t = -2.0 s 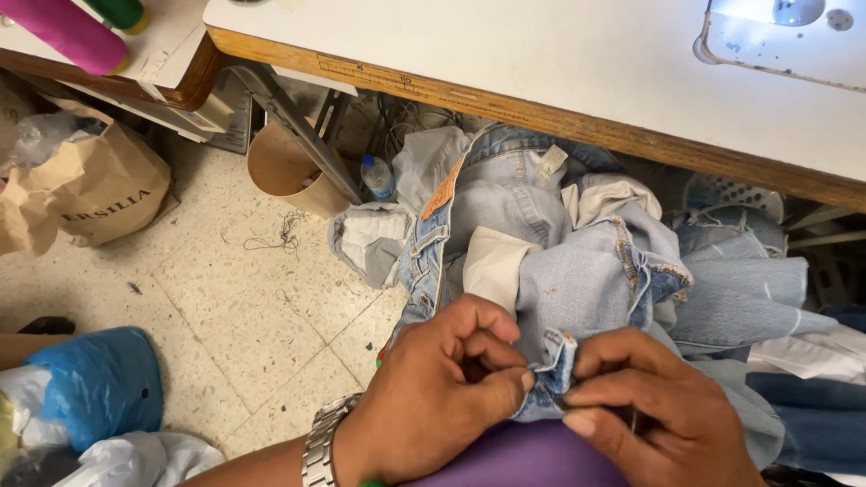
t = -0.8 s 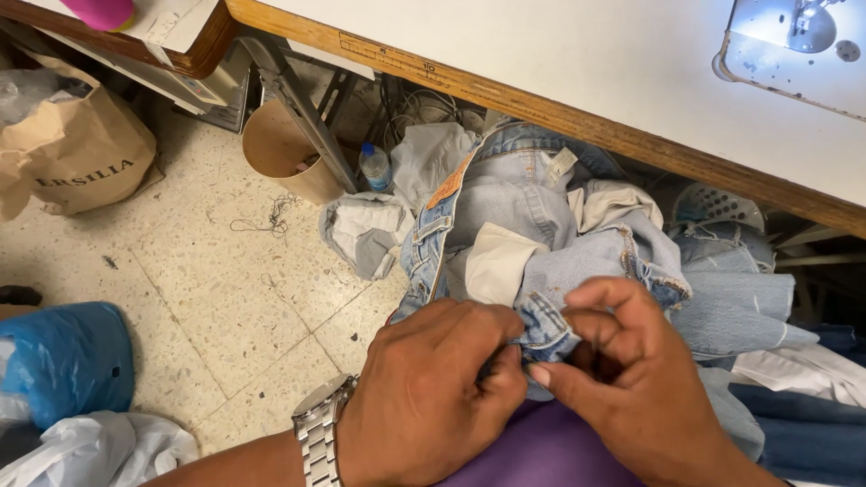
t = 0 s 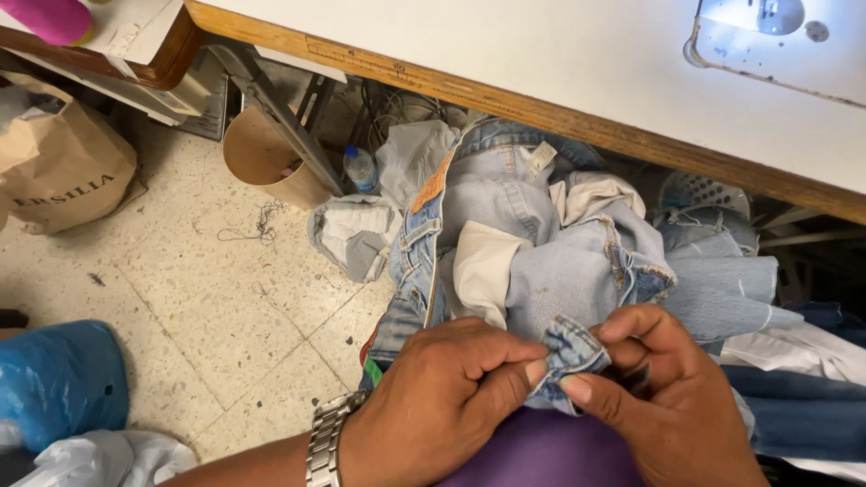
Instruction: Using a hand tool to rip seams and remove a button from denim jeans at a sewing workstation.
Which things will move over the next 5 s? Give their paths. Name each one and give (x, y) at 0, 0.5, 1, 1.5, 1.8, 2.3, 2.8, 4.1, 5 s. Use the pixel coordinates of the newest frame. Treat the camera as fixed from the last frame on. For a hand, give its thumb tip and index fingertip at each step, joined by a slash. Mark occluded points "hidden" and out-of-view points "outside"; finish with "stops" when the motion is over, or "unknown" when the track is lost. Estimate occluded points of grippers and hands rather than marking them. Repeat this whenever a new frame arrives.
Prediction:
light blue denim jeans: (528, 260) (533, 263) (540, 267) (545, 266) (547, 265) (555, 262) (553, 263) stops
black thread snips: (636, 376) (653, 405) (671, 403) (649, 396) (635, 392) (610, 384) (598, 381) (589, 391) (596, 406)
left hand: (539, 367)/(543, 373) (547, 377)/(533, 335) (549, 394)/(535, 341) (559, 396)/(528, 329) (557, 385)/(530, 309) (571, 380)/(540, 314) (581, 394)/(545, 333) (580, 400)/(539, 329) (578, 413)/(541, 333)
right hand: (570, 382)/(602, 343) (572, 410)/(618, 367) (582, 387)/(587, 358) (580, 371)/(600, 344) (683, 410)/(652, 337) (627, 406)/(620, 364) (624, 412)/(608, 364) (631, 417)/(596, 378) (627, 434)/(601, 395)

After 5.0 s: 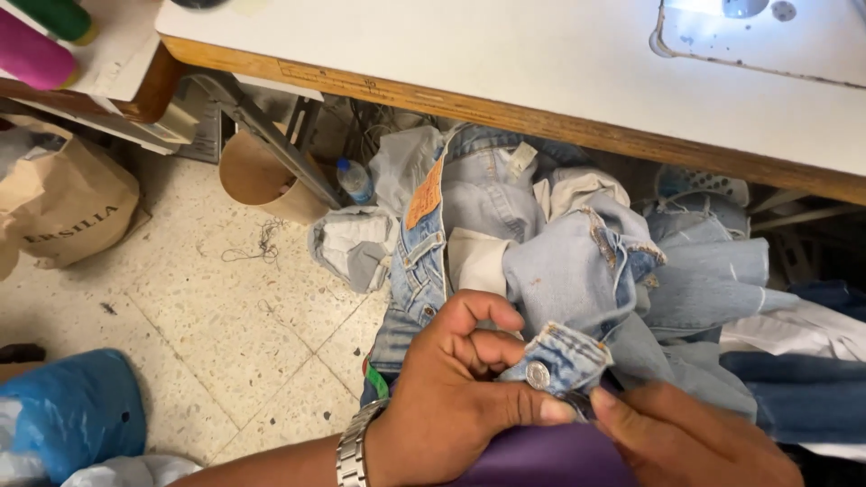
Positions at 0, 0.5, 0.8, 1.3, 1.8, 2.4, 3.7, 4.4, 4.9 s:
light blue denim jeans: (524, 264) (521, 265) (524, 268) (522, 264) (531, 262) (539, 254) (512, 252) (512, 249) (517, 243)
black thread snips: (583, 403) (675, 362) (658, 335) hidden hidden hidden (567, 349) (563, 346) (561, 343)
left hand: (561, 412)/(522, 334) (553, 380)/(565, 341) (549, 352)/(532, 336) (541, 395)/(521, 401) (549, 393)/(534, 389) (547, 346)/(549, 374) (528, 348)/(520, 382) (532, 351)/(520, 377) (535, 354)/(528, 376)
right hand: (616, 429)/(586, 392) (595, 407)/(607, 311) (584, 355)/(587, 317) (574, 368)/(587, 353) (595, 334)/(577, 312) (690, 375)/(677, 293) (576, 361)/(574, 350) (588, 352)/(578, 355) (584, 369)/(573, 362)

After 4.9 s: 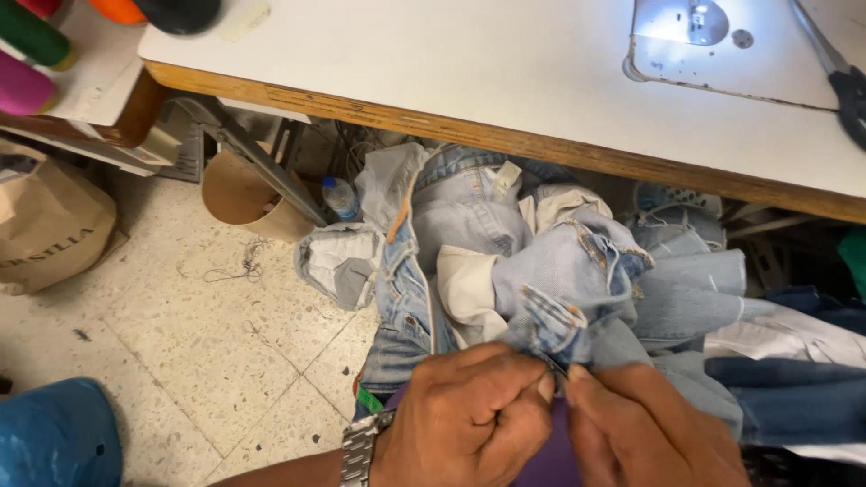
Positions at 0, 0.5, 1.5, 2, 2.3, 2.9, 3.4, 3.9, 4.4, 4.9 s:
black thread snips: (559, 367) (596, 365) (668, 362) (647, 372) (647, 374) (645, 383) hidden hidden hidden hidden
left hand: (536, 379)/(530, 401) (523, 393)/(536, 400) (553, 387)/(544, 363) (553, 397)/(536, 383) (547, 395)/(541, 389) (538, 411)/(539, 396) (540, 409)/(520, 411) (549, 386)/(552, 403) (537, 363)/(539, 390) (521, 360)/(517, 388)
right hand: (583, 392)/(572, 385) (630, 433)/(634, 367) (585, 360)/(632, 342) (581, 399)/(599, 343) (582, 397)/(599, 347) (564, 383)/(610, 356) (559, 403)/(617, 380) (603, 341)/(601, 304) (595, 418)/(590, 361) (586, 405)/(582, 364)

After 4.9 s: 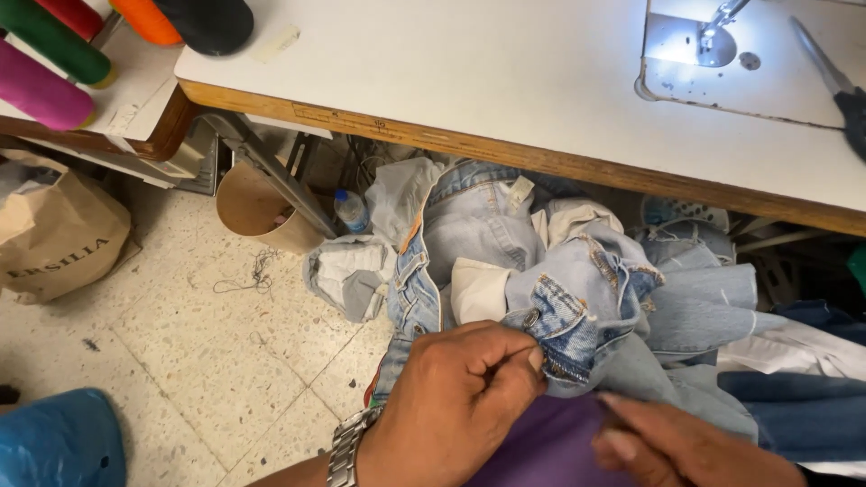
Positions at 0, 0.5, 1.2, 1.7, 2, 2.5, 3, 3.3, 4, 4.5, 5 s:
black thread snips: hidden (563, 356) (556, 372) (579, 402) (655, 305) (597, 337) (593, 326) (566, 324) (572, 336) (567, 338) (595, 331)
left hand: (528, 361)/(524, 389) (528, 361)/(527, 388) (524, 377)/(539, 389) (536, 378)/(538, 392) (519, 377)/(526, 370) (494, 394)/(471, 383) (512, 385)/(496, 379) (511, 365)/(497, 368) (476, 356)/(454, 325) (509, 342)/(496, 330) (486, 374)/(477, 363)
right hand: (591, 407)/(587, 367) (579, 394)/(583, 359) (580, 387)/(573, 382) (596, 415)/(590, 379) (602, 339)/(596, 307) (560, 401)/(541, 322) (551, 375)/(528, 324) (529, 381)/(501, 307) (511, 348)/(514, 284) (521, 342)/(535, 277) (552, 357)/(526, 294)

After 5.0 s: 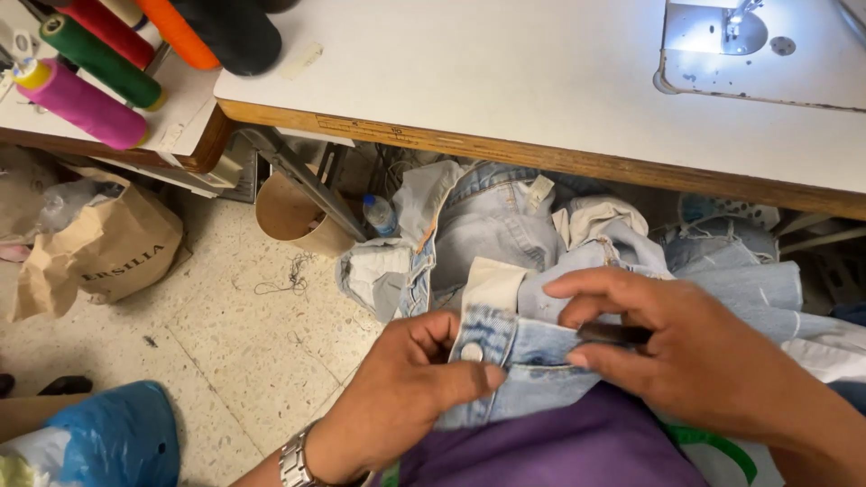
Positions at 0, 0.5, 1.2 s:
light blue denim jeans: (534, 291) (548, 291) (552, 297)
left hand: (502, 373)/(493, 363) (526, 374)/(523, 324) (525, 407)/(536, 354)
right hand: (571, 358)/(545, 295) (579, 377)/(577, 355) (614, 337)/(639, 380)

